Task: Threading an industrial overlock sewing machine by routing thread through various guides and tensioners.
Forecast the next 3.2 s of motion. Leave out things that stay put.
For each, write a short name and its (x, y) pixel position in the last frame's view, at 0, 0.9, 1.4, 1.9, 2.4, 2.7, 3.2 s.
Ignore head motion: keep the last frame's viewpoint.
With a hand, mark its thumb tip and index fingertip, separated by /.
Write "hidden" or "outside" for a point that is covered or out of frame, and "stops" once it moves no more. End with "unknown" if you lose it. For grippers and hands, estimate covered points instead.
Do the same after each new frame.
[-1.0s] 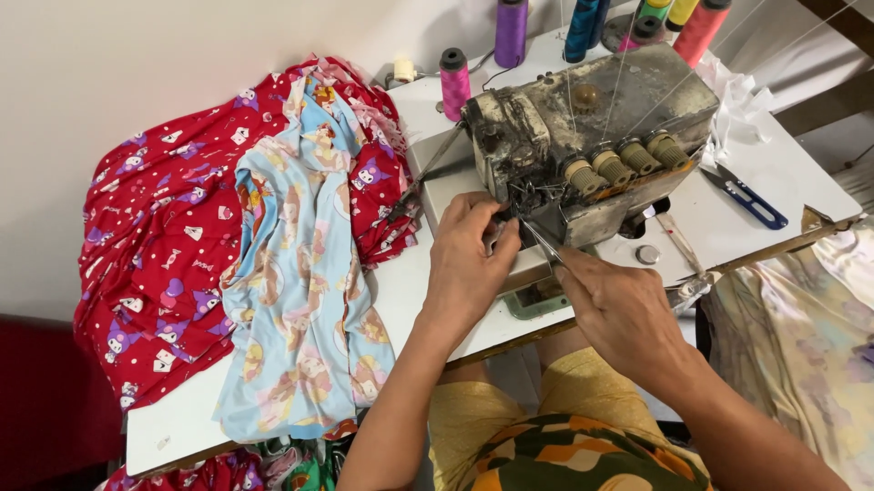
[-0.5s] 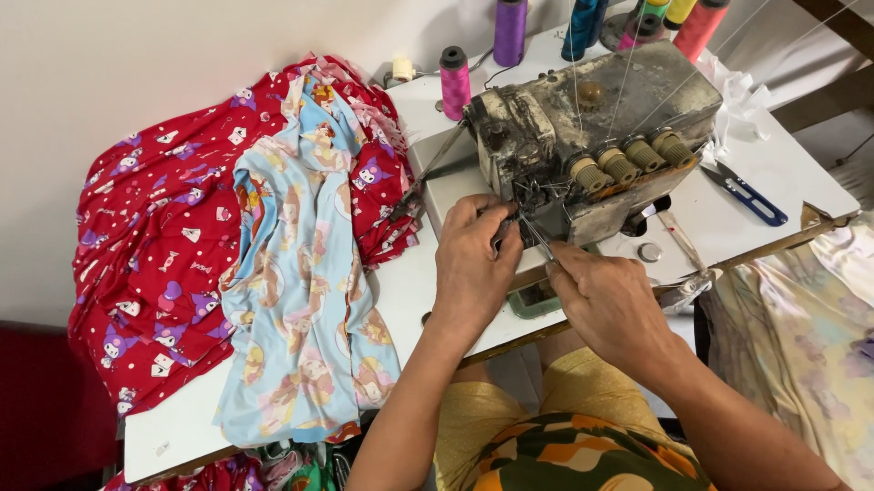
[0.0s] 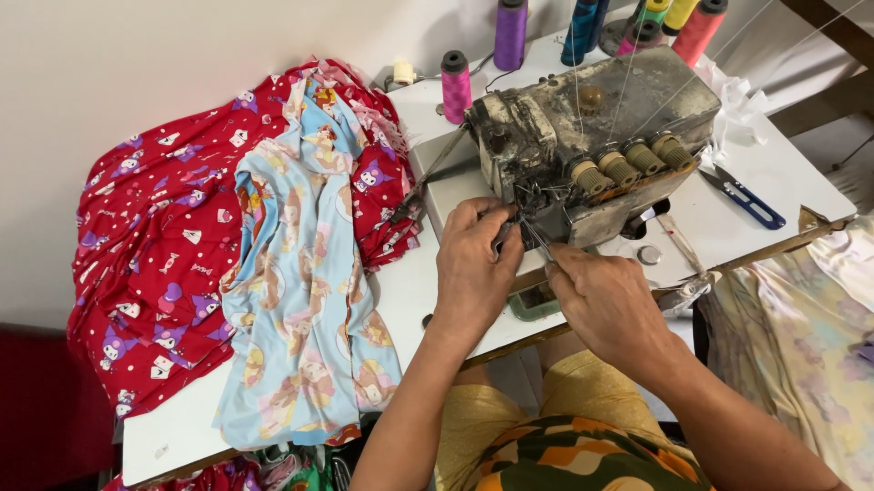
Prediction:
metal tweezers: (539, 241) (541, 240) (540, 237) (540, 236) (541, 235) (545, 240) (558, 275)
left hand: (513, 230)/(515, 213) (516, 232)/(516, 211) (495, 224)/(505, 209) (514, 213)/(512, 224) (513, 210)/(508, 220) (487, 216)/(492, 213) (508, 240)/(500, 215)
right hand: (554, 270)/(550, 276) (552, 270)/(558, 288) (552, 266)/(556, 283) (556, 267)/(559, 284) (554, 266)/(561, 284) (556, 268)/(564, 289) (582, 296)/(569, 284)

